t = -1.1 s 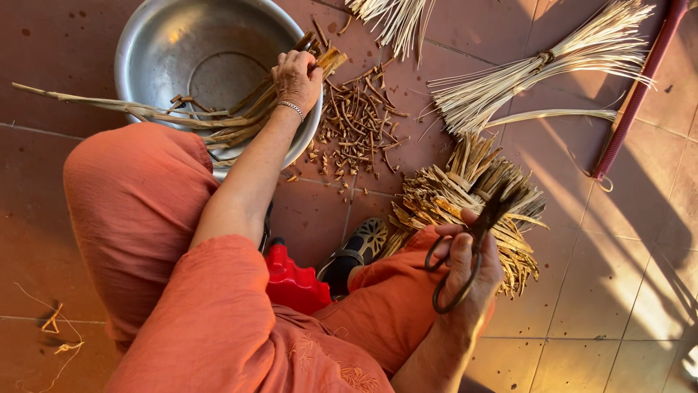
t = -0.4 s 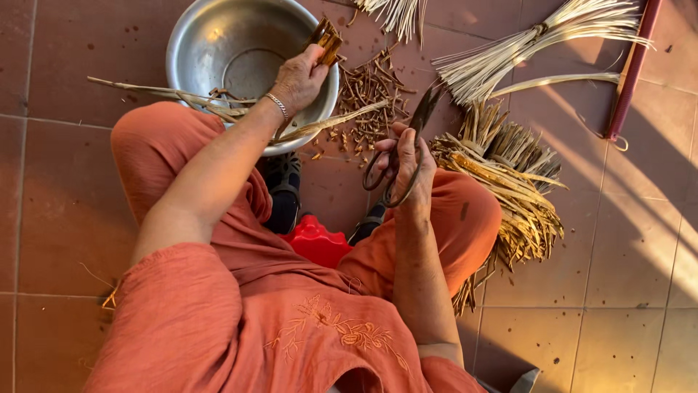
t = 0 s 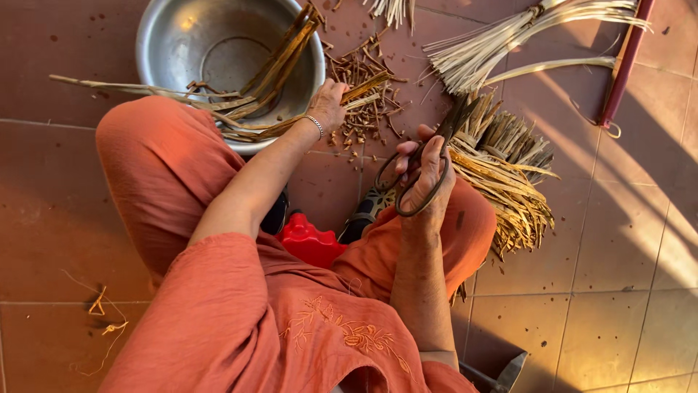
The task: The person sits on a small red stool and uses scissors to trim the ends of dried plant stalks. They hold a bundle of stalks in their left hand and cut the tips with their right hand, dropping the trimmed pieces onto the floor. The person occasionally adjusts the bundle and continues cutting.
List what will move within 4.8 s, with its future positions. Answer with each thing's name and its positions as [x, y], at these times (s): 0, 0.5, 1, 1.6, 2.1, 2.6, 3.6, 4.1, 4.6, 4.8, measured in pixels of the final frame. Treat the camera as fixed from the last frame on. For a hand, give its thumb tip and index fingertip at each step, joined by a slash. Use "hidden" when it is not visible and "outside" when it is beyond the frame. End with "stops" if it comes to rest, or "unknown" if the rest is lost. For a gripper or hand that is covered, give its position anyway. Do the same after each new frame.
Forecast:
large black scissors: [438, 142] [457, 145] [486, 79] [447, 84] [429, 80] [410, 82] [415, 83] [405, 88] [406, 85] [405, 82]
small bunch of brown dried stalks: [318, 114] [346, 92] [364, 80] [343, 78] [357, 65] [354, 86] [345, 84] stops
left hand: [341, 110]/[345, 89] [363, 95]/[356, 95] [381, 82]/[388, 72] [382, 71]/[389, 58] [394, 66]/[390, 43] [394, 50]/[394, 49] [390, 44]/[385, 33] [395, 64]/[387, 46] [392, 49]/[389, 44] [391, 50]/[387, 45]
right hand: [441, 142]/[421, 130] [452, 149]/[438, 136] [462, 88]/[493, 48] [436, 86]/[447, 54] [427, 88]/[415, 70] [410, 93]/[393, 78] [421, 93]/[394, 77] [395, 93]/[403, 67] [403, 89]/[400, 73] [402, 88]/[404, 66]

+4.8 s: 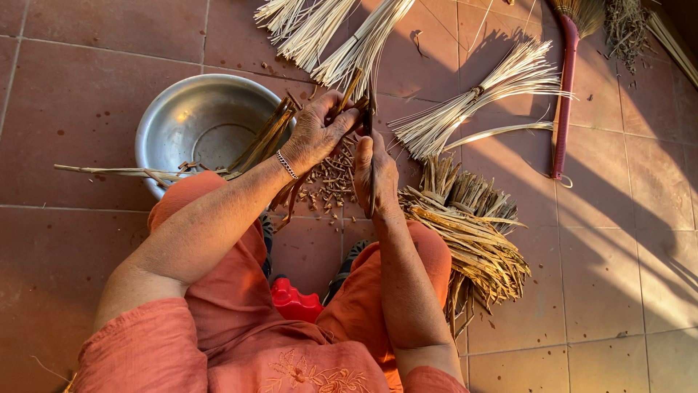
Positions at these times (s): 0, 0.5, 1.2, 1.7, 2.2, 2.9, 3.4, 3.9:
large black scissors: [369, 136] [366, 137] [380, 132] [372, 134] [368, 137] [362, 136] [388, 131] [392, 125]
small bunch of brown dried stalks: [321, 140] [320, 142] [318, 137] [324, 132] [321, 135] [319, 144] [293, 127] [170, 103]
left hand: [355, 115]/[351, 112] [350, 110]/[353, 111] [350, 113]/[349, 112] [354, 126]/[353, 98] [348, 106]/[350, 108] [350, 106]/[355, 106] [320, 81]/[323, 84] [261, 53]/[254, 48]
right hand: [366, 139]/[366, 127] [361, 141]/[356, 140] [378, 139]/[370, 128] [362, 137]/[367, 125] [365, 137]/[362, 129] [357, 141]/[350, 140] [396, 128]/[370, 135] [398, 121]/[376, 127]

